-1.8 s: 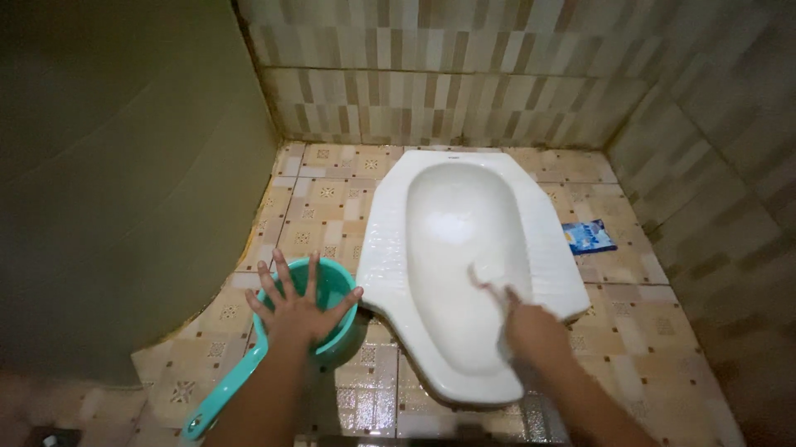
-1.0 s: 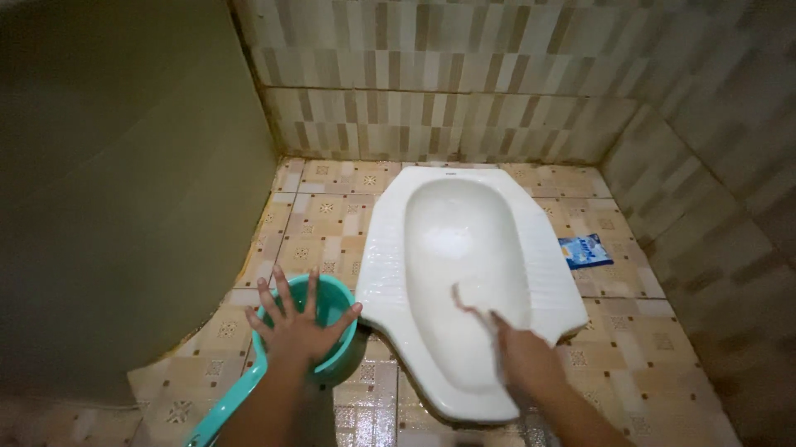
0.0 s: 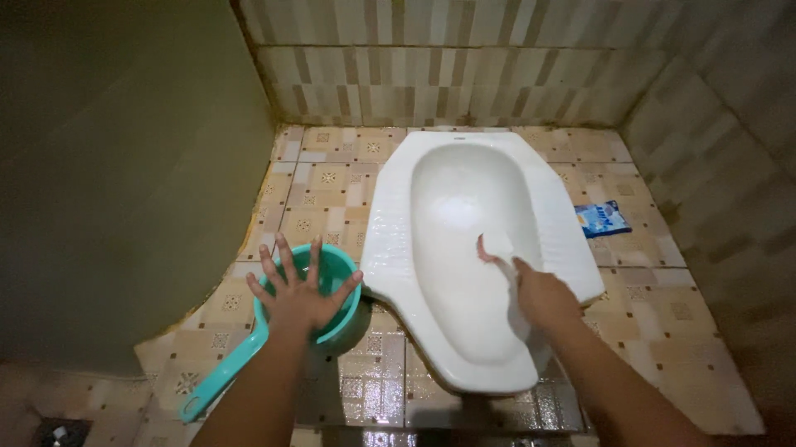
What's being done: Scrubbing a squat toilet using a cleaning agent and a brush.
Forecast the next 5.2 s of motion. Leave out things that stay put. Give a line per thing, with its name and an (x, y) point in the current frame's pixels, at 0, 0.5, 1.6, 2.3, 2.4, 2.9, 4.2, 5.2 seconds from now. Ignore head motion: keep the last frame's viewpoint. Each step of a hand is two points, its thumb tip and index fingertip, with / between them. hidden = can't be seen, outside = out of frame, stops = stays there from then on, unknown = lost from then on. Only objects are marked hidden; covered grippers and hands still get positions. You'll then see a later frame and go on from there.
white and pink scrub brush: (505, 258) (479, 272) (485, 236) (500, 234) (473, 241) (484, 241) (454, 245) (441, 220)
left hand: (361, 280)/(313, 240) (358, 279)/(312, 233) (324, 218)/(277, 190) (323, 217)/(278, 187) (322, 217)/(277, 188) (402, 206)/(381, 181) (342, 210)/(288, 179) (339, 196)/(295, 165)
right hand: (518, 279)/(516, 260) (500, 290)/(490, 271) (501, 252)/(497, 243) (517, 245)/(507, 234) (491, 248)/(482, 242) (502, 259)/(492, 239) (470, 267)/(463, 248) (450, 226)/(443, 220)

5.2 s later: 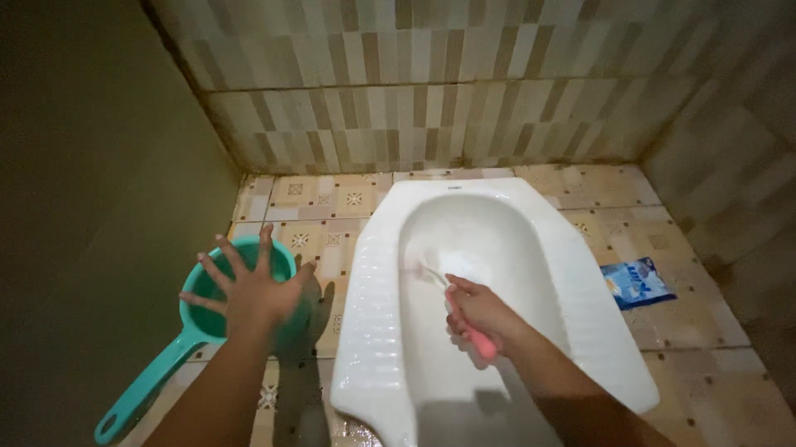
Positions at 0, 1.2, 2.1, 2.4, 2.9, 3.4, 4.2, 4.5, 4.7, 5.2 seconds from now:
white and pink scrub brush: (442, 282) (489, 311) (509, 296) (523, 292) (540, 315) (506, 306) (482, 318) (468, 308) (491, 291) (463, 296)
right hand: (453, 291)/(444, 279) (513, 325)/(498, 308) (524, 313)/(509, 301) (551, 326)/(528, 307) (563, 314)/(547, 309) (539, 322)/(520, 301) (511, 332)/(496, 325) (499, 316)/(485, 304) (512, 308)/(501, 278) (485, 308)/(478, 302)

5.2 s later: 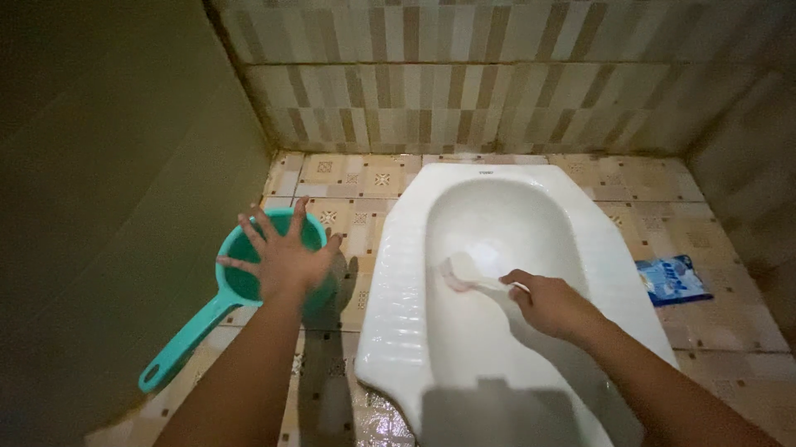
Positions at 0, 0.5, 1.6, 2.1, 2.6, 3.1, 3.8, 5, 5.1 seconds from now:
white and pink scrub brush: (490, 282) (507, 293) (516, 296) (504, 299) (496, 289) (491, 185) (445, 199) (564, 202) (596, 200)
right hand: (513, 295)/(505, 290) (536, 300)/(521, 289) (536, 309)/(518, 299) (536, 297)/(517, 284) (514, 291)/(502, 280) (494, 225)/(502, 195) (461, 220)/(456, 206) (573, 228)/(568, 210) (605, 221)/(602, 204)

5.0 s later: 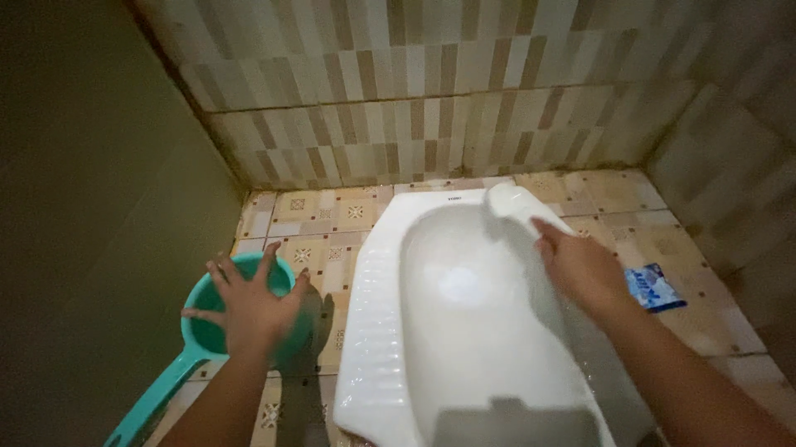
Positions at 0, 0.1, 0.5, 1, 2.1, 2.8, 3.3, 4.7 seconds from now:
white and pink scrub brush: (529, 222) (558, 218) (552, 210) (522, 210) (509, 208) (485, 216) (484, 216) (524, 205)
right hand: (539, 247)/(533, 229) (568, 238)/(565, 221) (552, 228)/(554, 211) (528, 226)/(529, 215) (513, 230)/(515, 208) (514, 233)/(516, 214) (492, 244)/(495, 222) (522, 227)/(521, 214)

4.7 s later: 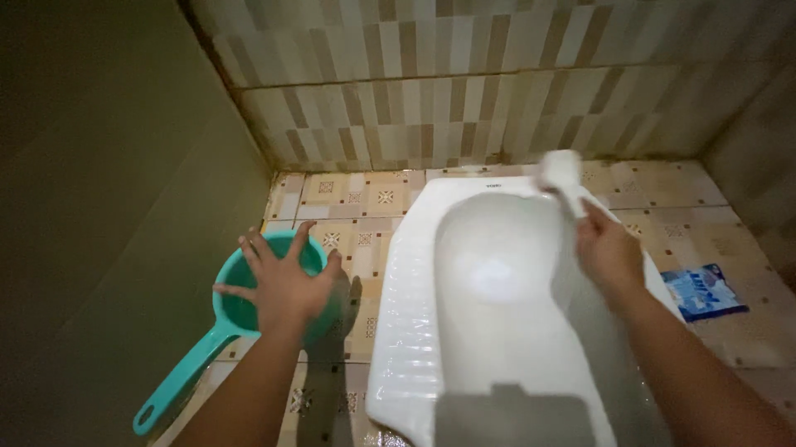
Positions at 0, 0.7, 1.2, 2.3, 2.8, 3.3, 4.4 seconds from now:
white and pink scrub brush: (573, 200) (532, 206) (550, 197) (516, 215) (520, 212) (534, 211) (526, 212)
right hand: (571, 224)/(569, 209) (541, 226)/(541, 209) (554, 222)/(554, 201) (529, 243)/(531, 224) (530, 242)/(532, 217) (540, 240)/(541, 216) (539, 244)/(538, 220)

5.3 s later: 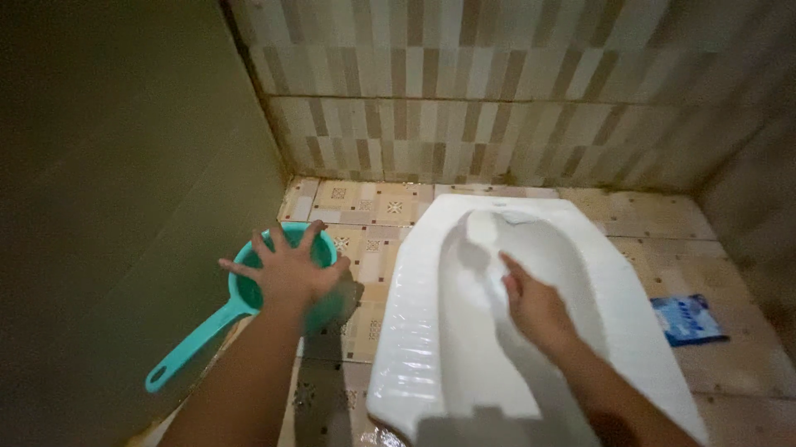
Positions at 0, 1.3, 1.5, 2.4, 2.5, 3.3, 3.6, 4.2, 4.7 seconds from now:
white and pink scrub brush: (495, 258) (523, 435) (599, 419) (518, 422) (555, 417) (581, 419) (582, 415) (524, 431) (558, 425)
left hand: (345, 256)/(315, 224) (346, 400)/(304, 342) (346, 404)/(306, 342) (349, 441)/(306, 363) (347, 444)/(308, 363) (347, 439)/(308, 361) (348, 445)/(309, 364) (344, 435)/(305, 359) (348, 435)/(306, 356)
right hand: (504, 278)/(504, 257) outside/(536, 431) outside/(613, 419) outside/(543, 416) outside/(567, 413) outside/(594, 415) outside/(595, 415) outside/(538, 429) outside/(572, 425)

